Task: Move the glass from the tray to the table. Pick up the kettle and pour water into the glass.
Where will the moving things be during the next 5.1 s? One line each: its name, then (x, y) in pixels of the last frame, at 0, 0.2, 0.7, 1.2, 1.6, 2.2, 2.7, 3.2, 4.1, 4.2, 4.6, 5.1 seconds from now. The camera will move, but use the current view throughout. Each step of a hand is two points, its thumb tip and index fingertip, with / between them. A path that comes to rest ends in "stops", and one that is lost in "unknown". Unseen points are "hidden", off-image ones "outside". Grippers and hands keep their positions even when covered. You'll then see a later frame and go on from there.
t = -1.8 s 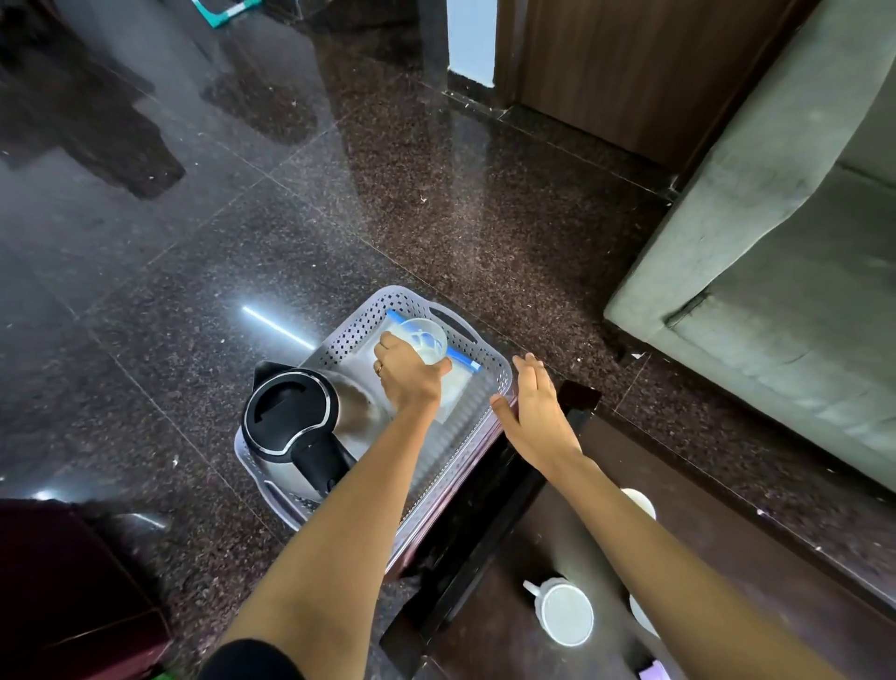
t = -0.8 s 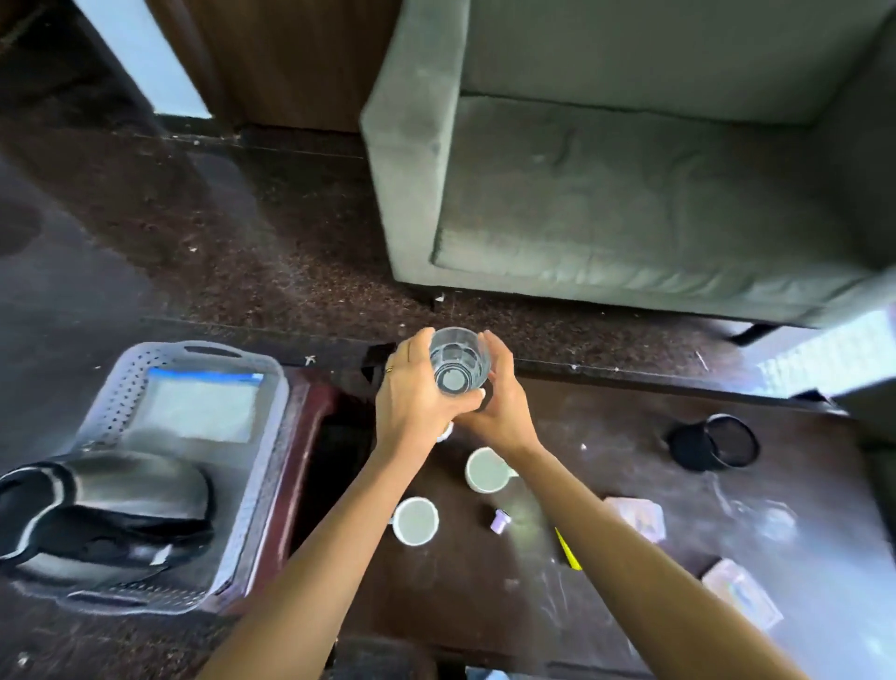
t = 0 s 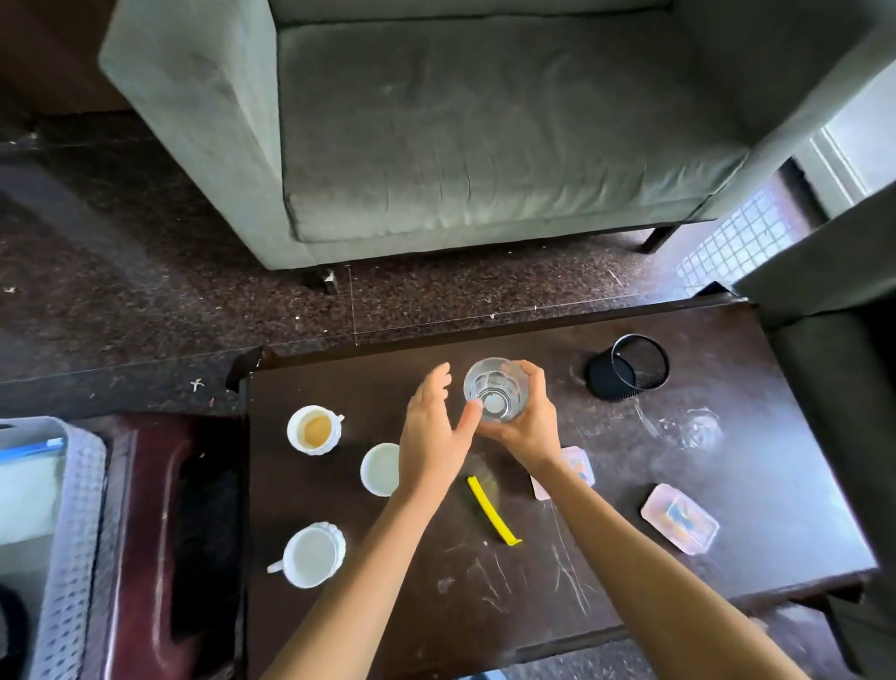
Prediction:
steel kettle with black handle: (8, 631) (8, 631) (8, 631) (8, 631) (8, 631) outside (2, 571) (115, 434) (593, 418) (612, 424) (619, 431) (622, 434)
left hand: (477, 400)/(448, 365) (464, 407)/(447, 376) (455, 405)/(442, 375) (285, 421)/(268, 388) outside outside outside outside (443, 445)/(442, 440) (464, 449)/(463, 442) (511, 453)/(508, 448) (537, 456)/(526, 441)
right hand: (470, 423)/(507, 369) (482, 427)/(516, 373) (480, 430)/(524, 371) (369, 406)/(389, 346) (45, 533)/(40, 497) outside outside outside (704, 428)/(698, 498) (728, 440)/(703, 490) (707, 415)/(694, 449) (668, 387)/(675, 434)

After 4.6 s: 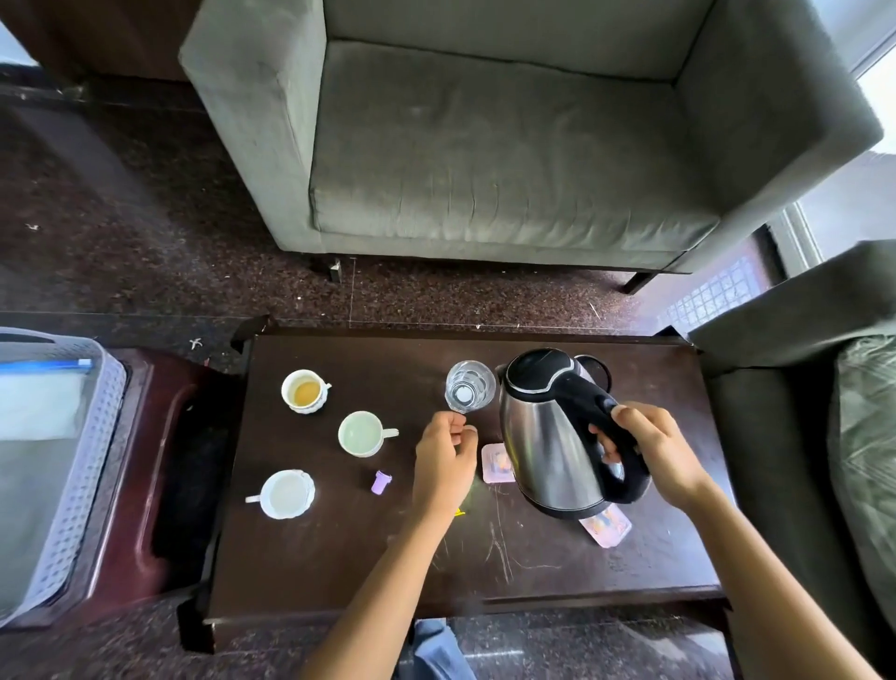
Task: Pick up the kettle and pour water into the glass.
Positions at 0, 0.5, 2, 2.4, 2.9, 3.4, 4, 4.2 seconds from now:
steel kettle with black handle: (563, 435) (565, 439) (568, 424) (574, 424) (581, 421) (577, 422) stops
left hand: (464, 427)/(463, 423) (485, 434)/(479, 423) (504, 415)/(501, 426) (509, 415)/(504, 429) (513, 410)/(504, 436) (512, 409)/(509, 430) (510, 414)/(507, 435) (511, 416)/(509, 428)
right hand: (608, 410)/(599, 439) (589, 390)/(589, 426) (523, 341)/(546, 385) (526, 343)/(550, 385) (525, 337)/(552, 380) (522, 338)/(550, 379) (525, 344)/(552, 385) (527, 345)/(555, 387)

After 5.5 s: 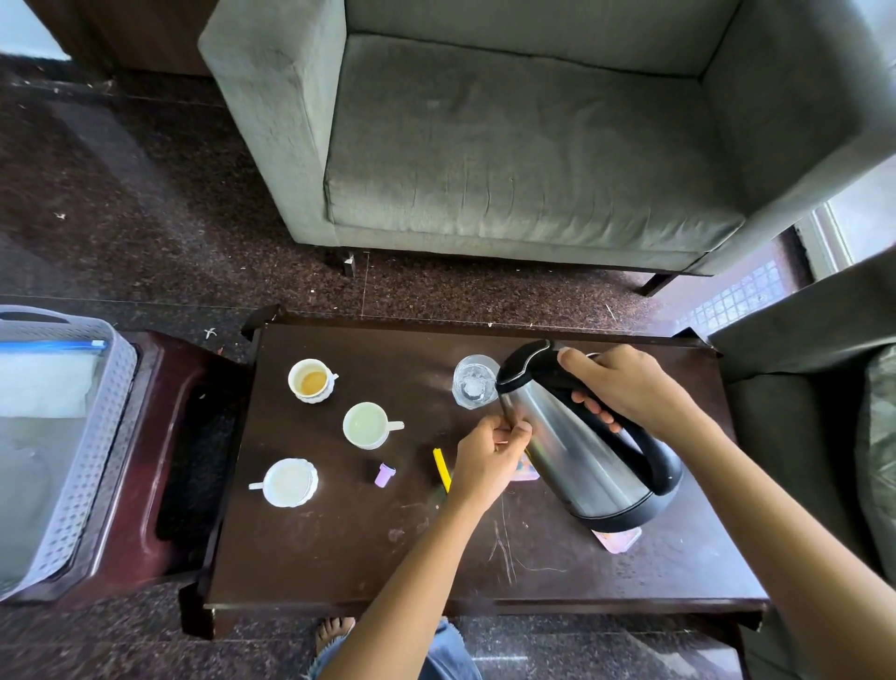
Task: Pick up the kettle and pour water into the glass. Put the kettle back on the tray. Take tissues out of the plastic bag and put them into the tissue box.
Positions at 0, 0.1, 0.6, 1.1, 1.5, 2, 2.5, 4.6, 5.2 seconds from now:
steel kettle with black handle: (585, 436) (582, 435) (509, 413) (244, 364) (38, 373) outside outside (5, 470) (5, 470)
clear zip bag with blue seal: (46, 380) (46, 380) (46, 380) (46, 380) (46, 380) (46, 380) (46, 380) (385, 415) (416, 478)
stack of white tissues: (45, 386) (45, 386) (45, 386) (45, 386) (45, 386) (45, 386) (45, 386) (392, 411) (380, 489)
left hand: (526, 422)/(519, 429) (527, 426)/(519, 426) (431, 412)/(428, 396) (86, 438)/(83, 426) outside outside outside (349, 449)/(348, 449) (353, 513)/(353, 494)
right hand: (561, 351)/(584, 407) (569, 361)/(589, 416) (567, 406)/(559, 455) (214, 367)/(260, 430) outside outside outside (391, 446)/(374, 443) (478, 483)/(484, 484)

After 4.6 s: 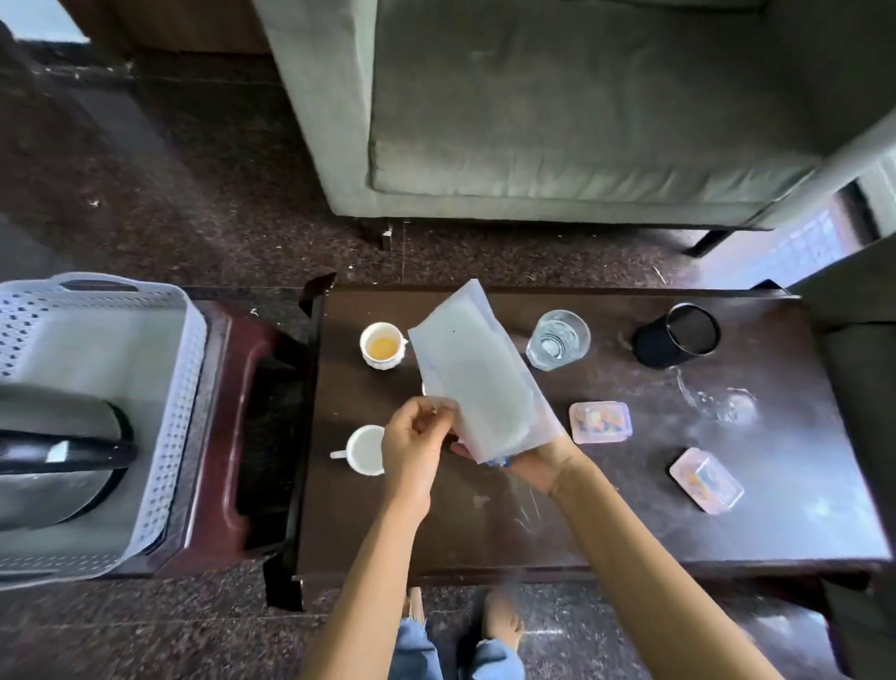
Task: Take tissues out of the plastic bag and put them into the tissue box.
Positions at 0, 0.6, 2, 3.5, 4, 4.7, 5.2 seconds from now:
clear zip bag with blue seal: (480, 373) (511, 441) (523, 503) (510, 483) (509, 498) stops
stack of white tissues: (477, 373) (471, 459) (485, 497) (646, 452) (553, 442) stops
left hand: (451, 408)/(451, 407) (448, 479)/(445, 459) (475, 488)/(482, 476) (458, 482)/(432, 466) (474, 416)/(524, 422) (546, 427)/(585, 445) (554, 428)/(577, 442)
right hand: (492, 405)/(476, 401) (583, 442)/(587, 444) (506, 478)/(510, 477) (650, 452)/(653, 455) (581, 444)/(573, 438) (547, 455)/(551, 435) (576, 436)/(553, 451)

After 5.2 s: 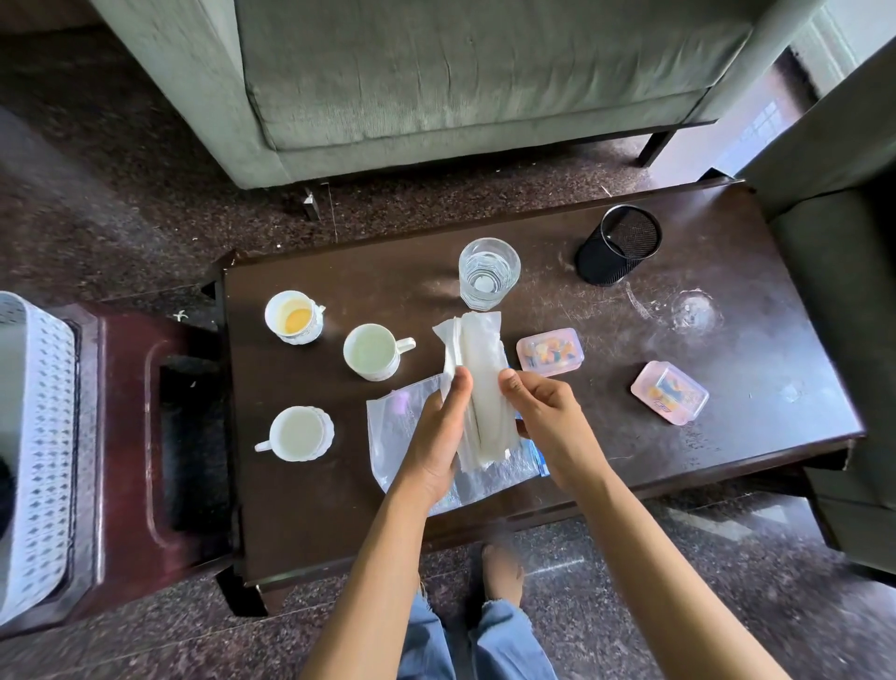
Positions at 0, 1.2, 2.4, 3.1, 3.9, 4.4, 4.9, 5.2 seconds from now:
stack of white tissues: (479, 388) (473, 369) (462, 351) (461, 356) (582, 302) (672, 171) (660, 190) (648, 204)
left hand: (472, 365)/(503, 376) (444, 355)/(438, 349) (437, 342)/(438, 356) (438, 359)/(432, 332) (569, 277)/(552, 287) (648, 181)/(639, 179) (644, 203)/(629, 210) (635, 216)/(621, 226)
right hand: (503, 370)/(481, 392) (528, 347)/(515, 355) (514, 313)/(516, 341) (473, 367)/(491, 353) (591, 282)/(610, 284) (698, 179)/(700, 170) (667, 201)/(672, 200) (656, 223)/(669, 227)

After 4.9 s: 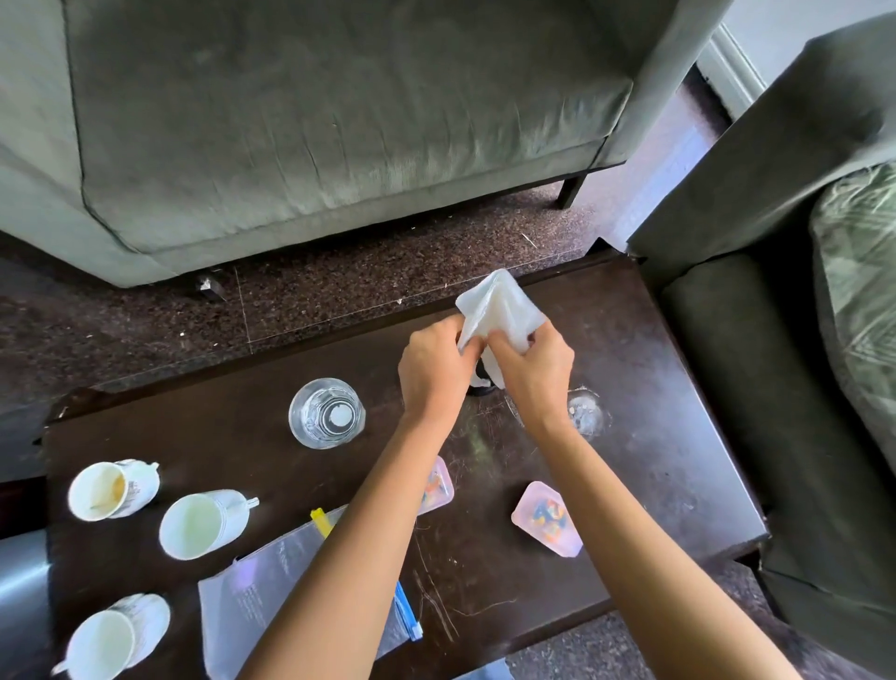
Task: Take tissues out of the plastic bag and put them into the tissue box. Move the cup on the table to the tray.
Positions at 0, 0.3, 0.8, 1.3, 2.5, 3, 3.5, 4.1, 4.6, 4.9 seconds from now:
stack of white tissues: (497, 318) (491, 328) (485, 340) (484, 344) (504, 345) stops
long yellow clip: (322, 523) (322, 523) (322, 523) (322, 523) (322, 523) (279, 540) (298, 526) (287, 475) (265, 490) (265, 490)
left hand: (481, 333)/(469, 339) (478, 344)/(466, 354) (473, 341)/(456, 336) (471, 350)/(455, 347) (308, 541)/(303, 539) (244, 570)/(238, 568) (238, 582)/(234, 580) (180, 601)/(179, 597) (51, 647)/(40, 633) outside
right hand: (503, 332)/(508, 331) (502, 349)/(514, 356) (506, 346)/(511, 348) (504, 353)/(513, 358) (383, 539)/(377, 507) (315, 528)/(302, 510) (315, 512)/(327, 498) (279, 480)/(271, 466) (157, 590)/(148, 578) (241, 566)/(255, 565)

